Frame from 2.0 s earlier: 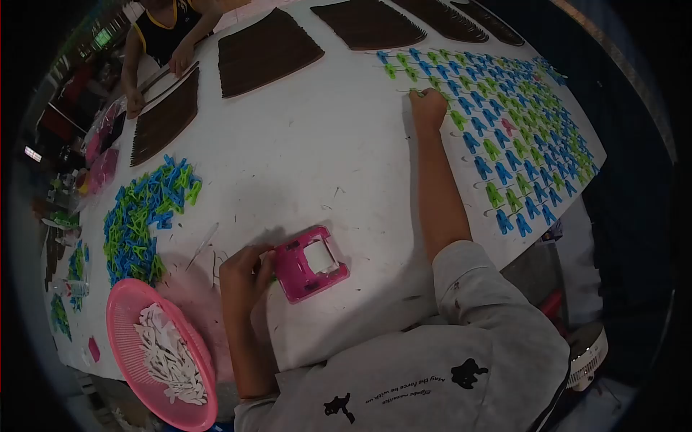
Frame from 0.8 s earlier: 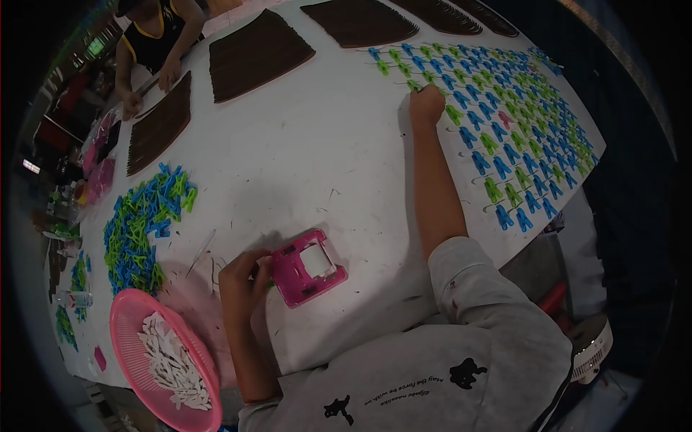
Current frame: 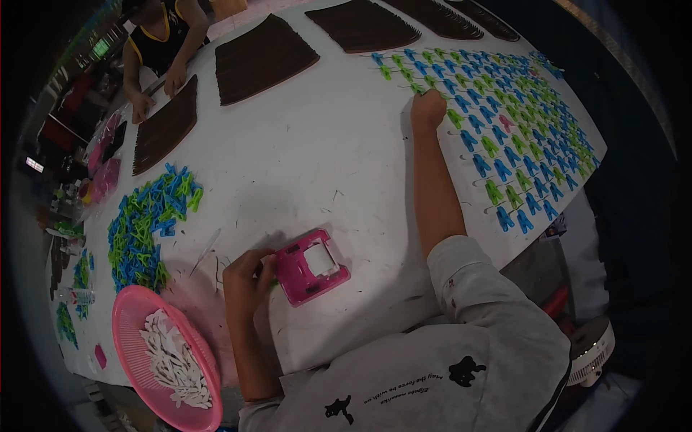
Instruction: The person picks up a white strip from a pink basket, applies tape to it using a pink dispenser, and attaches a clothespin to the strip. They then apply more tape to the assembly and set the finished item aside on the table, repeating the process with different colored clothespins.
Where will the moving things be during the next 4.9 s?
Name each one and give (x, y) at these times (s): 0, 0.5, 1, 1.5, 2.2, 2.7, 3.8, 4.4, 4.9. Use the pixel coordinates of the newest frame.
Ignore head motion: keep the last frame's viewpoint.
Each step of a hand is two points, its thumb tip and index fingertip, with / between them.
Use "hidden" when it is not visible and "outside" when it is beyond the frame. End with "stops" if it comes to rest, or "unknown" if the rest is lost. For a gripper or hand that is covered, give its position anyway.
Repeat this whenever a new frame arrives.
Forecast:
white strip: hidden hidden hidden hidden (213, 267) (298, 268) (305, 257) (302, 257) (296, 256)
left hand: (272, 257)/(269, 254) (257, 252)/(253, 246) (203, 246)/(195, 240) (230, 276)/(219, 265) (212, 267)/(205, 262) (301, 277)/(291, 272) (294, 269)/(292, 259) (295, 267)/(288, 258) (294, 266)/(287, 255)
right hand: (420, 95)/(423, 99) (417, 94)/(424, 98) (391, 122)/(407, 117) (363, 197)/(363, 180) (356, 192)/(353, 181) (320, 254)/(310, 253) stops

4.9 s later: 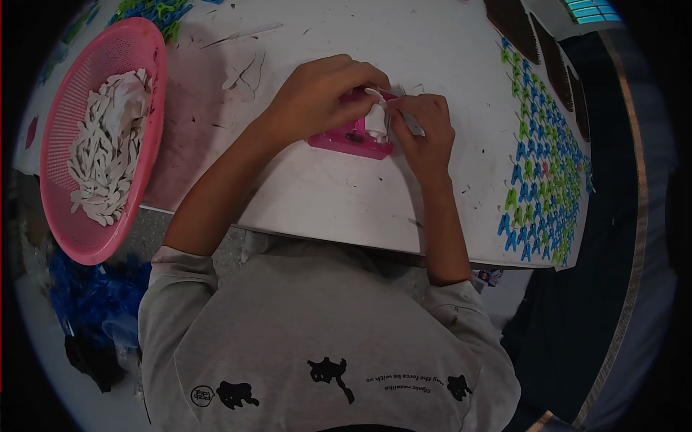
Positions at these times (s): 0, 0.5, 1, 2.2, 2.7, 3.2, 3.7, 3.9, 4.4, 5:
white strip: (377, 96) (381, 102) (385, 104) (381, 65) outside outside (353, 42) (374, 68) (384, 88) (390, 93)
green clothespin: hidden hidden hidden hidden outside outside (450, 57) (460, 95) (436, 103) (421, 101)
left hand: (372, 101)/(380, 85) (370, 102)/(372, 95) (368, 105)/(369, 97) (376, 90)/(373, 76) outside outside (332, 33)/(330, 31) (360, 68)/(360, 61) (372, 91)/(372, 74) (374, 96)/(375, 80)
right hand: (395, 111)/(395, 103) (401, 116)/(401, 105) (405, 117)/(403, 109) (381, 75)/(374, 43) outside (286, 5)/outside (453, 63)/(462, 50) (469, 105)/(483, 88) (452, 117)/(469, 99) (437, 115)/(455, 93)

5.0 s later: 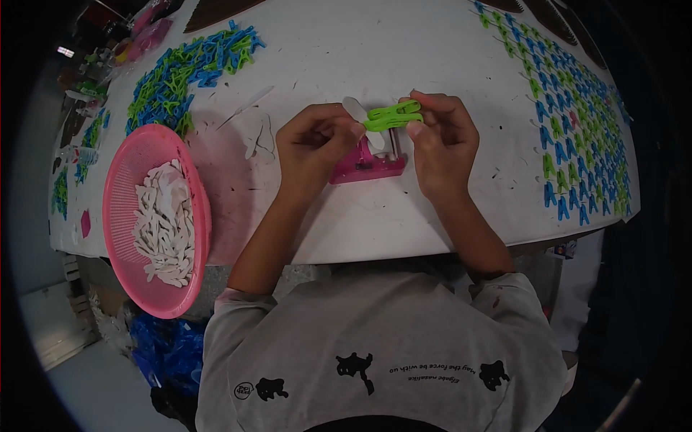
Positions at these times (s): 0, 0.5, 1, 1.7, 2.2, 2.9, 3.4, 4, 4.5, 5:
white strip: (363, 121) (364, 123) (361, 119) (366, 124) (373, 119) (370, 127) (367, 136) (376, 132) (386, 133) (400, 132)
green clothespin: (393, 116) (393, 115) (387, 120) (391, 131) (397, 124) (385, 127) (384, 131) (393, 131) (404, 133) (414, 131)
left hand: (351, 130)/(346, 116) (356, 131)/(351, 115) (348, 126)/(349, 114) (357, 133)/(358, 119) (342, 124)/(347, 111) (329, 118)/(323, 119) stops
right hand: (408, 123)/(416, 95) (407, 122)/(411, 92) (387, 128)/(386, 106) (382, 137)/(376, 121) (378, 135)/(376, 117) (379, 134)/(369, 119) (384, 135)/(369, 125) (395, 137)/(379, 125) (407, 140)/(393, 126) (420, 133)/(408, 124)

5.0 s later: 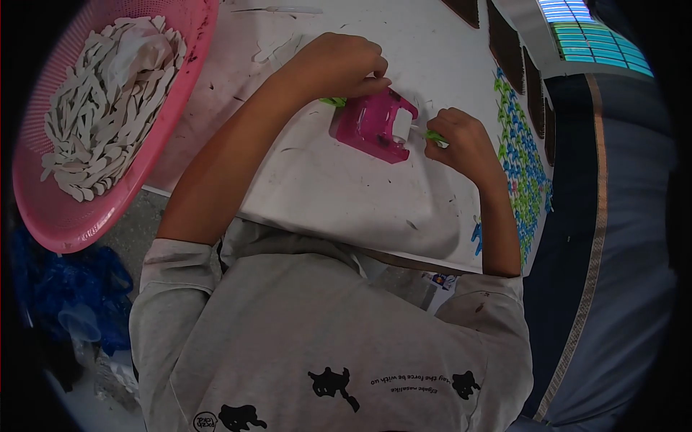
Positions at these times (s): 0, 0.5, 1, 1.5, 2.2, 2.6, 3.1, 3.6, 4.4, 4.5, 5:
white strip: (422, 131) (464, 121) (475, 128) (476, 128) (491, 96) (494, 89) (490, 87) (491, 89) stops
green clothespin: (437, 138) (484, 133) (483, 139) (489, 143) (505, 109) (506, 101) stops
left hand: (379, 80)/(368, 76) (381, 79)/(372, 76) (387, 82)/(377, 78) stops
right hand: (437, 142)/(436, 130) (464, 131)/(471, 121) (477, 140)/(472, 137) (474, 141)/(470, 140) (496, 104)/(493, 109) (497, 96)/(496, 102) (495, 95)/(495, 102) (488, 100)/(491, 107) stops

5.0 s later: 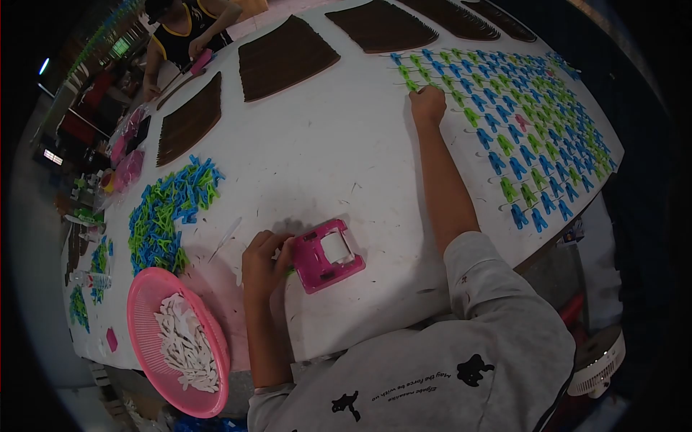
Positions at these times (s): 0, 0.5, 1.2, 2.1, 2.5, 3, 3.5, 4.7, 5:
white strip: hidden hidden hidden hidden hidden (230, 256) (319, 252) (369, 176) (376, 174)
left hand: (290, 240)/(289, 236) (289, 240)/(289, 236) (289, 239)/(289, 236) (248, 234)/(245, 233) (224, 245)/(221, 244) (237, 261)/(232, 253) (322, 261)/(322, 257) (197, 350)/(170, 323) (186, 354)/(173, 338)
right hand: (412, 95)/(420, 95) (412, 95)/(421, 96) (413, 94)/(422, 95) (409, 97)/(421, 99) (396, 127)/(408, 113) (370, 181)/(370, 165) (337, 251)/(327, 240) (373, 191)/(374, 184) (379, 185)/(379, 179)

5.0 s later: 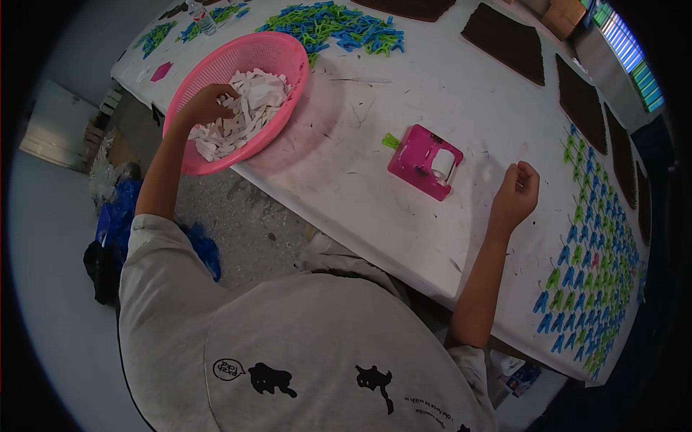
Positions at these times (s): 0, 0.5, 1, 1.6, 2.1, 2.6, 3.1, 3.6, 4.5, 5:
pink plastic basket: (236, 103) (236, 103) (236, 103) (222, 97) stops
white strip: (519, 158) (520, 159) (518, 158) (512, 157) (498, 151) (450, 146) (457, 147) (466, 145) (464, 141) (457, 147)
bunch of white strips: (229, 104) (269, 28) (353, 118) stops
left hand: (228, 116)/(233, 96) (271, 36)/(275, 20) (332, 100)/(340, 58) (253, 123)/(248, 108) (426, 92)/(431, 84) (438, 138)/(447, 127) (446, 146)/(450, 136) (443, 145)/(457, 136) (450, 145)/(463, 131) (450, 143)/(459, 134)
right hand: (514, 166)/(516, 163) (517, 167)/(519, 164) (514, 167)/(516, 165) (507, 166)/(508, 165) (497, 163)/(500, 161) (462, 156)/(465, 148) (469, 160)/(471, 150) (477, 160)/(481, 149) (461, 158)/(465, 150) (456, 157)/(461, 150)

